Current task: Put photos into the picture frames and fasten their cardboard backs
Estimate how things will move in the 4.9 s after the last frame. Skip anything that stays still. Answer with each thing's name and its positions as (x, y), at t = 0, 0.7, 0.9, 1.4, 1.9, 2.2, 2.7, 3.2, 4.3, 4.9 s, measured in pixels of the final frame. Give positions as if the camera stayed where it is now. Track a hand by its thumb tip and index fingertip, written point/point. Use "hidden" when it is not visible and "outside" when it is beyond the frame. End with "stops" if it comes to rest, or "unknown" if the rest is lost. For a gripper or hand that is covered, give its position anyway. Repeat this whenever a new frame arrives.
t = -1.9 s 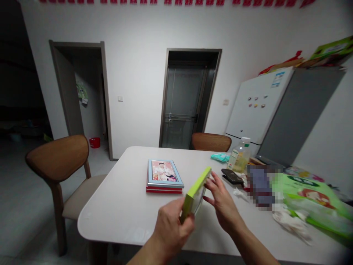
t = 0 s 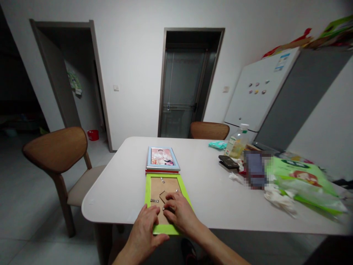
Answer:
lime green picture frame: (167, 201) (167, 201) (167, 203) (168, 202) (169, 202) (169, 201) (172, 206) (170, 202) (176, 200) (179, 205)
brown cardboard frame back with stand: (167, 199) (167, 200) (166, 201) (168, 201) (168, 200) (167, 199) (160, 191) (128, 195) (122, 200) (122, 200)
blue photo of woman in gown with cream backing sheet: hidden hidden hidden hidden hidden hidden hidden (169, 199) (155, 185) (150, 202)
left hand: (164, 237)/(162, 216) (165, 236)/(163, 219) (166, 239)/(162, 223) (169, 239)/(163, 217) (167, 239)/(163, 220) (167, 237)/(163, 220) (152, 196)/(149, 187) (119, 196)/(121, 194) (151, 203)/(154, 185) (134, 217)/(132, 205)
right hand: (165, 211)/(163, 210) (155, 194)/(154, 195) (161, 181)/(160, 182) (163, 181)/(160, 182) (164, 182)/(163, 183) (169, 208)/(168, 199) (163, 197)/(161, 187) (183, 195)/(182, 186) (188, 190)/(190, 178) (194, 195)/(192, 189)

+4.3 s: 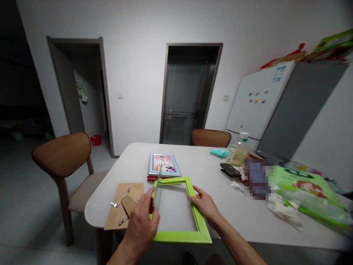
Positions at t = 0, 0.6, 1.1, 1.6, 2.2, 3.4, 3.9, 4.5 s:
brown cardboard frame back with stand: (126, 205) (126, 205) (126, 205) (126, 205) (126, 205) (126, 205) (127, 203) (177, 209)
blue photo of woman in gown with cream backing sheet: (157, 191) (152, 208) (153, 208) (152, 187) (188, 212) (177, 209) (178, 208) hidden
left hand: (154, 209)/(156, 191) (136, 223)/(135, 211) (144, 232)/(156, 214) (142, 202)/(144, 192) (168, 235)/(166, 211) (162, 248)/(168, 221) (118, 226)/(121, 211) (173, 237)/(176, 221)
right hand: (190, 197)/(192, 186) (195, 202)/(194, 196) (175, 202)/(171, 195) unknown

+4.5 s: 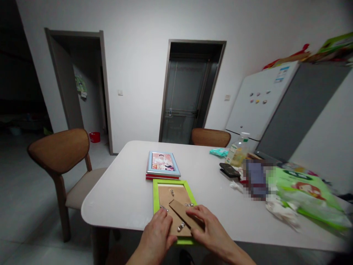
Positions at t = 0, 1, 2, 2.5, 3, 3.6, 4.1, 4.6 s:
left hand: (171, 236)/(174, 220) (172, 249)/(169, 220) (169, 246)/(168, 222) (168, 247)/(167, 218) (168, 246)/(167, 218) (167, 246)/(167, 221) (167, 246)/(167, 222) (167, 247)/(166, 218)
right hand: (196, 229)/(184, 214) (189, 202)/(185, 204) (180, 235)/(174, 230) (169, 210)/(164, 211) (165, 209)/(162, 210) (162, 207)/(160, 211) (182, 230)/(173, 234) (176, 200)/(171, 199)

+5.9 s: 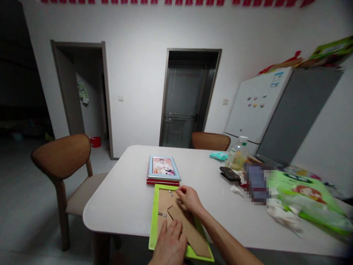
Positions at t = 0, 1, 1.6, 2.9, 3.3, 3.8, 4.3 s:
lime green picture frame: (176, 218) (223, 205) (218, 205) stops
light blue picture frame: (163, 167) (163, 167) (163, 167) (171, 214) (171, 216) (169, 213) (169, 213)
left hand: outside/(186, 237) (211, 227)/(210, 209) (181, 205)/(177, 195) (190, 246)/(195, 235) (174, 255)/(176, 231) (164, 253)/(167, 229) (164, 251)/(165, 238)
right hand: (179, 191)/(178, 195) (236, 199)/(233, 193) (195, 185)/(194, 180) (189, 211)/(189, 195) (189, 214)/(184, 204) (183, 204)/(179, 201) (173, 233)/(169, 233)

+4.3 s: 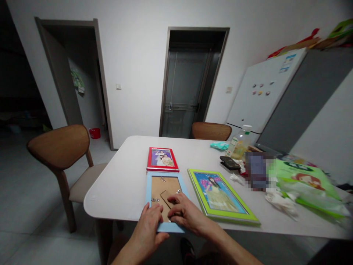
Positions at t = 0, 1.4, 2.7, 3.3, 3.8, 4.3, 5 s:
light blue picture frame: (168, 200) (166, 199) (169, 200) (174, 196) (175, 198) (174, 202) (175, 203)
brown cardboard frame back with stand: (168, 198) (165, 198) (126, 194) (122, 197) stops
pink portrait photo with cream backing sheet: (164, 155) (164, 155) (164, 155) (172, 192) (147, 188) (145, 198) (145, 179)
left hand: (164, 235)/(165, 223) (163, 236)/(165, 219) (120, 196)/(118, 187) (173, 221)/(173, 198) (138, 195)/(136, 183) (131, 211)/(129, 204) (141, 204)/(148, 185)
right hand: (173, 219)/(168, 219) (163, 181)/(161, 178) (183, 196)/(182, 186) (188, 187)/(190, 174) (190, 189)/(190, 178) (188, 194)/(186, 188) (155, 179)/(158, 165)

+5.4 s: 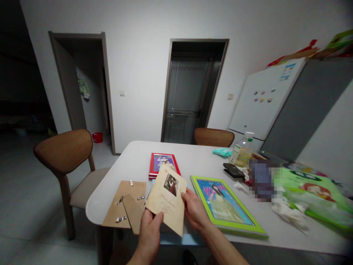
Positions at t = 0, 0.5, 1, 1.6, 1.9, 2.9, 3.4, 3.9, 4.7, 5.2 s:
light blue picture frame: (179, 215) (176, 210) stops
brown cardboard frame back with stand: (127, 204) (127, 204) (127, 204) (127, 204) (127, 202) (176, 208) (177, 207) (177, 208) (175, 207) (174, 206)
pink portrait photo with cream backing sheet: (167, 199) (176, 205) (176, 207) (176, 209) (176, 207) hidden hidden hidden hidden hidden
left hand: (160, 208)/(158, 195) (169, 245)/(171, 222) (168, 250)/(172, 227) (162, 247)/(168, 231) (122, 229)/(125, 211) (167, 232)/(170, 225) (174, 250)/(171, 230) (175, 248)/(172, 224) (171, 246)/(170, 226) (171, 247)/(170, 222)
right hand: (180, 193)/(176, 184) (185, 194)/(179, 187) (183, 196)/(183, 191) (174, 196)/(175, 197) (155, 205)/(154, 198) (190, 224)/(180, 212) (191, 204)/(185, 203) (193, 206)/(187, 206) (184, 233)/(175, 233) (170, 208)/(165, 208)

